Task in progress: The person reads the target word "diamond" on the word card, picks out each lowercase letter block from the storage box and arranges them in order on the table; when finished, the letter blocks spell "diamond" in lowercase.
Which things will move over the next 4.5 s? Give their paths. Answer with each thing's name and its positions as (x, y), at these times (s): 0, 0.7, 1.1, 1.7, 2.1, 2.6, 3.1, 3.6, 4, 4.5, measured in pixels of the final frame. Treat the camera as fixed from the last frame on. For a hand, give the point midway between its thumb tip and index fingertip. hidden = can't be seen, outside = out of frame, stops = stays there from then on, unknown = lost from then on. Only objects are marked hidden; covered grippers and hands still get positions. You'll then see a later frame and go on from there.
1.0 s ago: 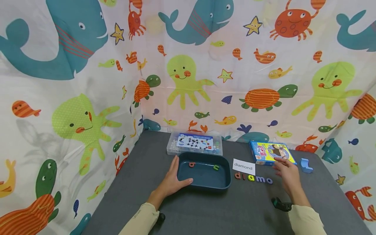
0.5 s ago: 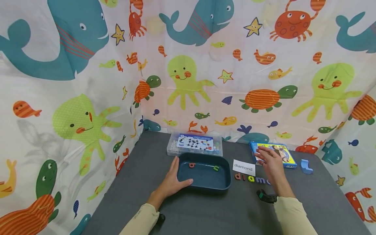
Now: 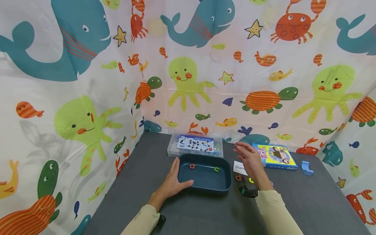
green letter n block: (217, 170) (217, 170) (217, 170) (215, 170) (214, 170) (213, 169) (208, 169) (205, 170) stops
right hand: (237, 143) (215, 149) (212, 157) (209, 160) (211, 159) (211, 163) (208, 167) (207, 168) (207, 170) (205, 171)

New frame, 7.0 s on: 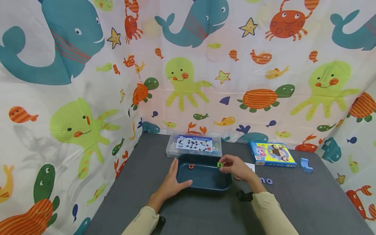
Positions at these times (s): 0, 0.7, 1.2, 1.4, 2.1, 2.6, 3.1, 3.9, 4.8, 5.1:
green letter n block: (220, 165) (235, 168) (248, 170) (254, 171) (266, 172) (274, 176) (278, 180) (277, 182) stops
right hand: (220, 165) (235, 168) (248, 170) (253, 170) (265, 172) (274, 174) (279, 179) (277, 181) (283, 178) (280, 170)

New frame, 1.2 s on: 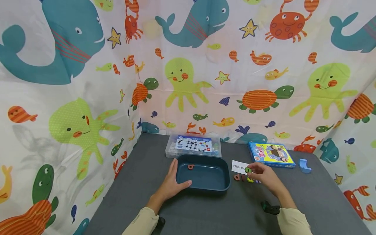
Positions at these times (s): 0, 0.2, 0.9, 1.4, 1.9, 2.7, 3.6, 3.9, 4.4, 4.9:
green letter n block: (248, 170) (253, 171) (265, 173) (273, 176) (277, 180) (276, 182) stops
right hand: (247, 170) (252, 171) (264, 172) (273, 175) (278, 179) (276, 181) (282, 178) (279, 171) (265, 162) (248, 155)

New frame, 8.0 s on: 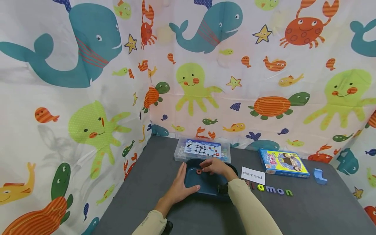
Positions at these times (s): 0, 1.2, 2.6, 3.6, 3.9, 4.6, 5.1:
orange-red letter d block: (199, 172) (198, 175) (199, 175) (201, 167) (205, 168) (210, 169) (214, 166)
right hand: (203, 167) (201, 174) (201, 176) (202, 168) (207, 169) (211, 170) (215, 166)

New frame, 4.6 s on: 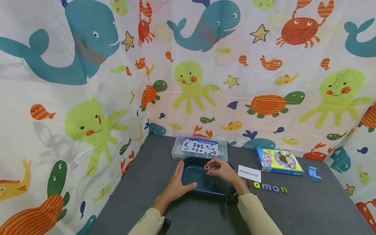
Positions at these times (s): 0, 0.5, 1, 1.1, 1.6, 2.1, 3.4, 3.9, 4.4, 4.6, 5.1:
orange-red letter d block: (207, 167) (211, 164) (217, 164) (217, 164) (224, 163) (236, 165) (266, 173) (277, 177) (287, 181) (290, 185) (292, 190)
right hand: (208, 168) (212, 164) (219, 163) (220, 163) (227, 161) (239, 162) (269, 169) (281, 173) (290, 177) (293, 180) (295, 185)

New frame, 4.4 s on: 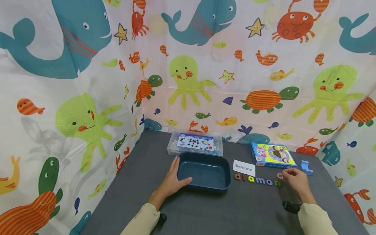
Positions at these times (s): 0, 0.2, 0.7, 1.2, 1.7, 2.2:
orange-red letter d block: (280, 176) (283, 179) (285, 183) stops
right hand: (284, 171) (286, 174) (288, 179) stops

